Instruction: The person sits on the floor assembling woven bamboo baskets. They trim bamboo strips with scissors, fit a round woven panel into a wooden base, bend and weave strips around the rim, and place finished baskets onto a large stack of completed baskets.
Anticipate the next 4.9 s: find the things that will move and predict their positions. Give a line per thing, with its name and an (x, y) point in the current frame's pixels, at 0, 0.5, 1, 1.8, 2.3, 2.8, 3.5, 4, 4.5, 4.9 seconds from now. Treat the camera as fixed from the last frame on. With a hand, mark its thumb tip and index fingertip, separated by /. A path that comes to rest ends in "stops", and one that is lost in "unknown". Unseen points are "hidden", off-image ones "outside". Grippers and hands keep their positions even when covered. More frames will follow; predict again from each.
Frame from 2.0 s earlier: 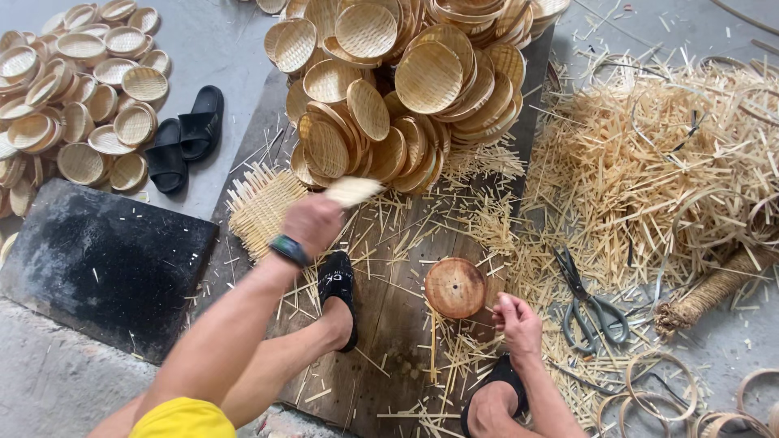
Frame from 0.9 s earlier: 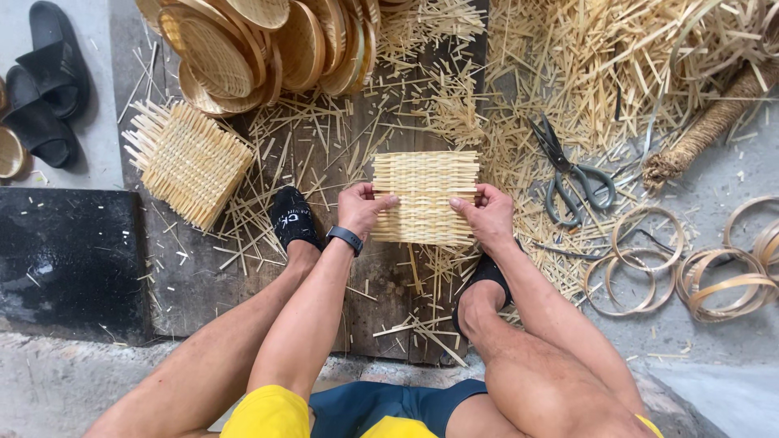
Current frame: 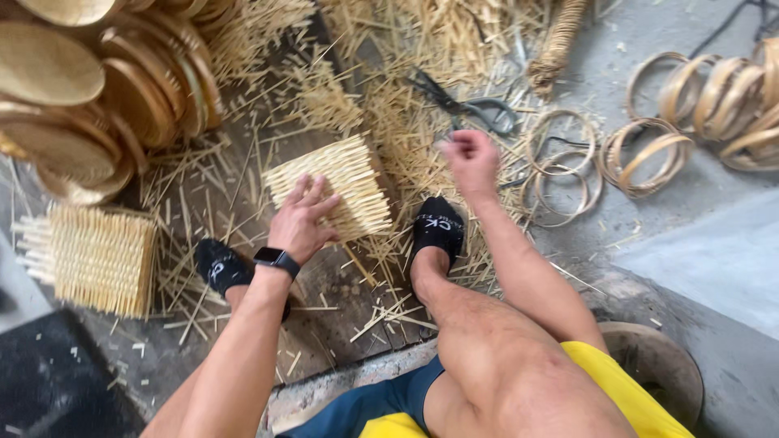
thin bamboo ring: (561, 142) (580, 120) (401, 343) (269, 382) (222, 316) (267, 249) (325, 199) stops
left hand: (337, 237)/(339, 197) (359, 188)/(347, 158) (378, 170)/(395, 155) (245, 163)/(295, 192) (236, 172)/(249, 194) (242, 173)/(264, 185) (313, 195)/(306, 189) (314, 193)/(306, 188) (316, 198)/(308, 192) (327, 160)/(323, 154)
right hand: (441, 144)/(453, 136) (562, 146)/(563, 140) (413, 188)/(399, 160) (279, 199)/(288, 190) (315, 143)/(353, 179) (349, 164)/(349, 173) (378, 169)/(377, 163) (375, 166)/(377, 162) (378, 166)/(382, 161) (368, 198)/(379, 217)

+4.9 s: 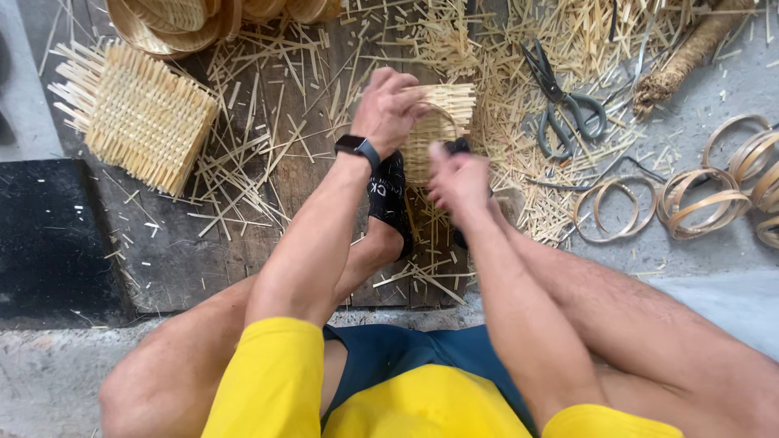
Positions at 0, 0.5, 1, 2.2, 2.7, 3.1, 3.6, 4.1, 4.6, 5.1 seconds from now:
woven bamboo panel: (430, 131) (437, 125) (430, 138) (431, 121) (444, 116) (443, 118) (444, 131) (442, 113) (453, 121) (448, 117)
thin bamboo ring: (426, 144) (428, 139) (428, 145) (422, 127) (434, 122) (436, 127) (437, 140) (432, 124) (445, 129) (437, 127)
round wooden mold with handle: hidden hidden hidden (422, 126) (434, 122) (437, 127) (439, 141) (434, 124) (446, 129) (439, 127)
large metal scissors: (561, 103) (561, 103) (561, 103) (560, 89) (560, 115) (537, 149) (540, 148) (534, 158) (514, 143) (509, 129)
left hand: (418, 104)/(415, 96) (427, 88)/(426, 94) (427, 93)/(420, 104) (444, 145)/(391, 109) (432, 148)/(452, 94) (433, 158)/(443, 128) (420, 161)/(442, 155) (439, 153)/(433, 109) (462, 153)/(442, 113) (435, 152)/(443, 112)
right hand: (437, 157)/(439, 179) (427, 168)/(426, 190) (447, 119)/(456, 136) (551, 126)/(579, 96) (532, 140)/(541, 137) (498, 164)/(505, 158) (514, 169)/(526, 180) (516, 175)/(539, 184) (530, 155)/(540, 151) (515, 146)/(537, 129)

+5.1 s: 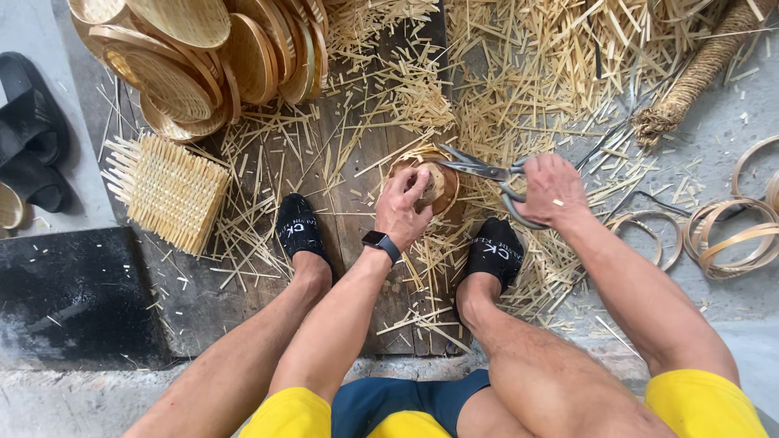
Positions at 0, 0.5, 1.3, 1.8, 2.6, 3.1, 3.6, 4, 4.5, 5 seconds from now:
woven bamboo panel: (425, 179) hidden hidden hidden hidden hidden hidden hidden hidden (437, 200)
thin bamboo ring: (424, 184) (429, 188) (427, 191) (426, 190) (428, 188) (423, 191) (432, 198) (437, 221) (426, 210) (437, 200)
round wooden mold with handle: (425, 184) (430, 190) (427, 191) (427, 190) (428, 189) (424, 191) (433, 202) (437, 225) (426, 210) (441, 218)
large metal scissors: (502, 178) (486, 173) (485, 175) (490, 177) (486, 174) (492, 177) (534, 149) stops
left hand: (424, 207)/(426, 169) (411, 212)/(440, 180) (416, 222)/(439, 195) (420, 209)/(427, 162) (435, 214)/(445, 174) (421, 220)/(447, 189) (413, 181)/(413, 169) (425, 191)/(423, 182) (403, 217)/(409, 218) (433, 185)/(427, 173)
right hand: (512, 193)/(534, 175) (512, 185)/(525, 172) (503, 187)/(518, 172) (513, 190)/(526, 179) (508, 183)/(522, 171) (519, 177)/(529, 175) (481, 197)/(490, 167) (460, 204)/(459, 198) (449, 216)/(454, 220) (431, 215)/(441, 208)

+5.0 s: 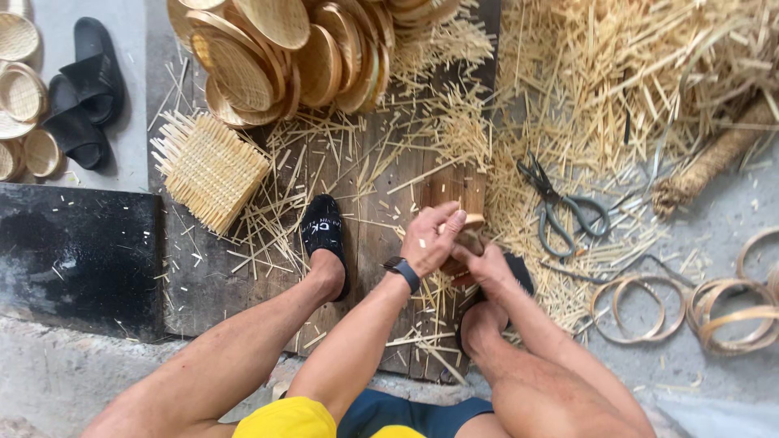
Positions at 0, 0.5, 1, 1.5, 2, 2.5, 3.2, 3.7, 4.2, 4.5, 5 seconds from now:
woven bamboo panel: (460, 231) (454, 210) hidden hidden hidden hidden hidden hidden hidden hidden hidden
thin bamboo ring: (460, 231) (454, 210) hidden hidden hidden hidden hidden hidden hidden hidden hidden
round wooden mold with handle: (461, 248) (454, 228) (479, 231) (435, 214) (435, 212) (435, 212) (435, 212) (435, 212) (435, 212) (435, 212) hidden
woven bamboo panel: hidden hidden hidden hidden hidden hidden hidden (257, 180) (275, 169) (167, 135) (438, 220)
stack of woven bamboo panels: (211, 170) (211, 170) (211, 170) (211, 170) (211, 157) (255, 179) (261, 179) (254, 185) (260, 182) (267, 191) (267, 191)
left hand: (461, 216)/(455, 204) (445, 192)/(445, 192) (352, 106)/(374, 122) (410, 197)/(409, 182) (246, 186)/(234, 177) (251, 195)/(230, 196) (225, 185)/(208, 182) (318, 193)/(289, 164) (317, 204)/(296, 170) (203, 170)/(190, 132) (430, 269)/(439, 231)
right hand: (452, 244)/(460, 240) (451, 234)/(456, 245) (491, 229)/(481, 236) (464, 224)/(461, 222) (489, 237)/(482, 240) (489, 229)/(483, 232) (485, 227)/(481, 230) (485, 229)/(480, 232) (484, 231)/(479, 234) (489, 227)/(481, 230) (465, 224)/(469, 214)

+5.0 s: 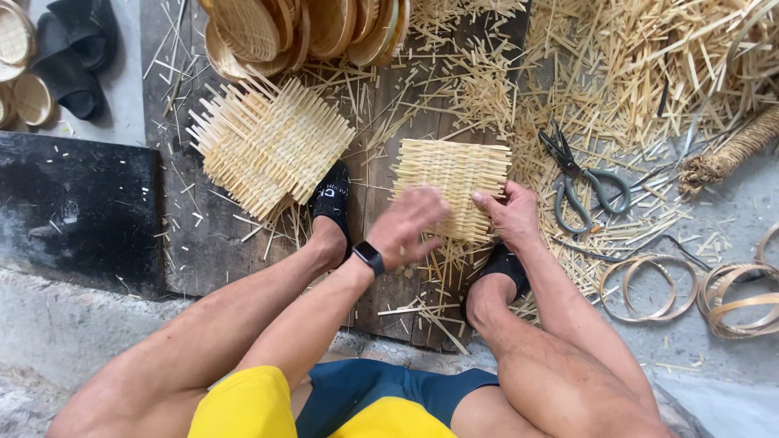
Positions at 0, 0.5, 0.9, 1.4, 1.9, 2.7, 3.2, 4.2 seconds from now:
thin bamboo ring: (660, 287) (660, 287) (668, 309) (674, 305) (607, 328) (449, 226) (447, 222) (442, 195)
left hand: (435, 240)/(447, 202) (408, 195)/(403, 184) (358, 176)/(336, 157) (379, 164)/(367, 144) (556, 123)/(555, 205) (387, 111)/(398, 132) (431, 135)/(421, 160) (413, 175)/(408, 167)
right hand: (475, 195)/(479, 186) (467, 197)/(477, 192) (651, 270)/(664, 273) (668, 270)/(671, 267) (564, 233)/(562, 215) (565, 137)/(524, 164) (514, 151)/(519, 194) (483, 186)/(484, 184)

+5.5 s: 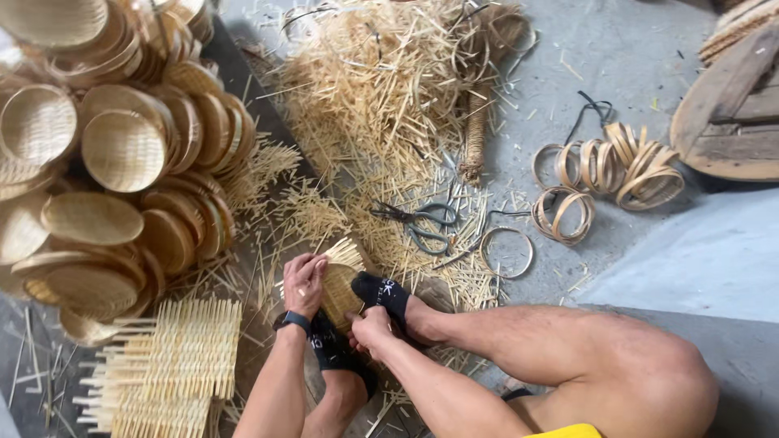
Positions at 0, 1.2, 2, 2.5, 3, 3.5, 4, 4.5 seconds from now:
large metal scissors: (415, 223) (415, 223) (416, 226) (391, 242) (393, 229) (384, 234) stops
woven bamboo panel: (337, 286) (335, 257) (322, 238) (323, 248) stops
thin bamboo ring: (337, 296) (337, 260) (333, 256) (336, 261) stops
left hand: (324, 261)/(324, 255) (340, 272)/(331, 259) (356, 267)/(329, 234) (357, 270)/(317, 256) (348, 274)/(322, 248) (340, 282)/(325, 249) (359, 274)/(339, 244) (356, 279)/(347, 249)
right hand: (343, 311)/(350, 327) (427, 178)/(439, 169) (425, 257)/(430, 242) (408, 247)/(414, 234) (407, 234)/(416, 224) (399, 245)/(406, 224) (400, 248)/(404, 224) (401, 233)/(409, 226)

